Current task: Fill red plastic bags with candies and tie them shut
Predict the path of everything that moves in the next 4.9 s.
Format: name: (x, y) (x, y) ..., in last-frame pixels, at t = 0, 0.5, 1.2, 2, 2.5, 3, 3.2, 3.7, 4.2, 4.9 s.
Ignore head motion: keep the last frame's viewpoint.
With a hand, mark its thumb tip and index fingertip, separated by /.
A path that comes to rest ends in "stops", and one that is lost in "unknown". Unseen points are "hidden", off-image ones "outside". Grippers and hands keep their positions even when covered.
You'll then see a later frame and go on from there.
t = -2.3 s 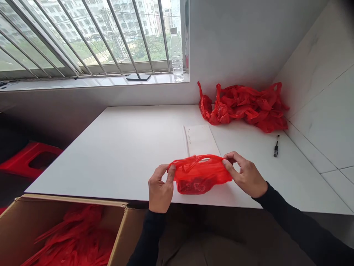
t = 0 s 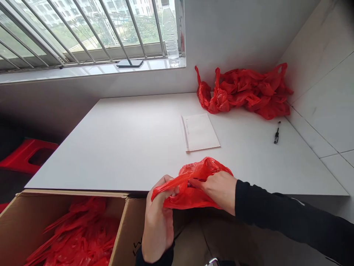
red plastic bag with candies: (196, 185) (198, 185) (197, 182) (181, 183) (185, 172) (189, 175) (186, 172) (181, 174) (188, 177) (191, 177)
left hand: (175, 186)/(174, 194) (178, 185)/(176, 164) (162, 175)/(160, 168) (161, 138)/(169, 151) (173, 144)/(178, 150) (181, 136)/(183, 160) (173, 137)/(186, 146) (168, 142)/(180, 148) (179, 167)/(185, 157) (153, 173)/(160, 175)
right hand: (215, 191)/(196, 181) (219, 185)/(203, 172) (213, 148)/(211, 137) (193, 140)/(182, 123) (195, 124)/(188, 112) (186, 134)/(183, 131) (193, 138)/(193, 140) (189, 162)/(199, 166) (188, 144)/(178, 145) (218, 162)/(218, 168)

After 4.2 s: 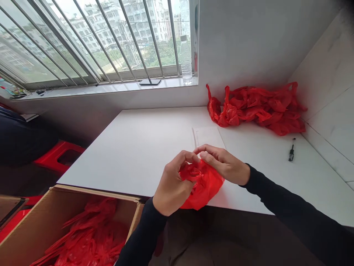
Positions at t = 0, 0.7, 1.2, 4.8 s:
left hand: (192, 174)/(199, 166) (168, 178)/(173, 181) (190, 179)/(181, 168) unknown
right hand: (201, 154)/(192, 154) (228, 174)/(228, 180) (201, 178)/(196, 163) (211, 165)/(207, 163)

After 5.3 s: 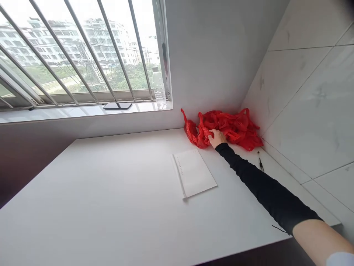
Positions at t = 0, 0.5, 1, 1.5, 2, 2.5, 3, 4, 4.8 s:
red plastic bag with candies: (207, 136) (221, 166) (232, 230) (231, 230) (230, 231) (230, 229) (232, 230) (228, 232) (235, 228)
right hand: (207, 131)/(210, 130) (226, 160)/(221, 157) (246, 222)/(241, 221) (245, 215)/(242, 212) (241, 220)/(243, 225) (238, 226)/(237, 226) (242, 225)/(242, 227) (237, 191)/(229, 182) (258, 220)/(257, 213)

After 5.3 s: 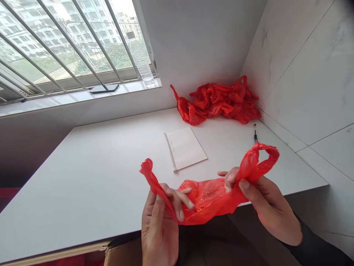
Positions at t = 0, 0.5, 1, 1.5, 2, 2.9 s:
red plastic bag with candies: (206, 199) (202, 214) (198, 217) (191, 211) (199, 219) (196, 192)
left hand: (164, 193)/(176, 195) (181, 187)/(190, 195) (190, 195)/(194, 187) (180, 188)/(189, 183) (196, 203)/(200, 197) (158, 201)/(163, 187)
right hand: (239, 183)/(229, 187) (211, 202)/(213, 214) (196, 216)/(185, 198) (205, 215)/(202, 214) (201, 193)/(190, 186) (230, 176)/(233, 182)

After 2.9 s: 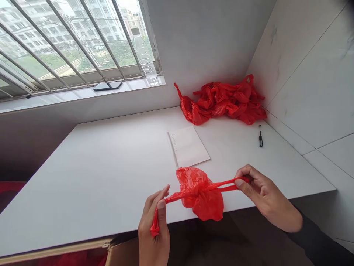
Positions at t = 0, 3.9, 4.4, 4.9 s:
red plastic bag with candies: (199, 115) (199, 115) (202, 122) (212, 176)
right hand: (236, 179)/(238, 184) (196, 142)/(194, 140) (205, 127)/(207, 126) (220, 195)/(215, 192)

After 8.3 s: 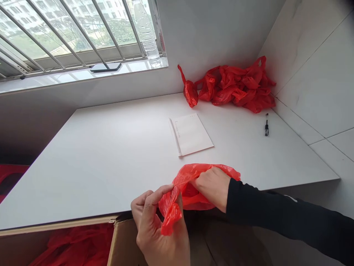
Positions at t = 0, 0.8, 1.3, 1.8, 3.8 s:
red plastic bag with candies: (196, 188) (188, 195) (188, 194) (191, 196) (201, 183)
left hand: (177, 193)/(171, 190) (160, 196)/(167, 199) (165, 194)/(170, 194) (167, 197)/(169, 191) (178, 187)/(175, 171)
right hand: (205, 186)/(201, 189) (207, 181)/(203, 189) (199, 173)/(212, 186) (209, 187)/(219, 193) unknown

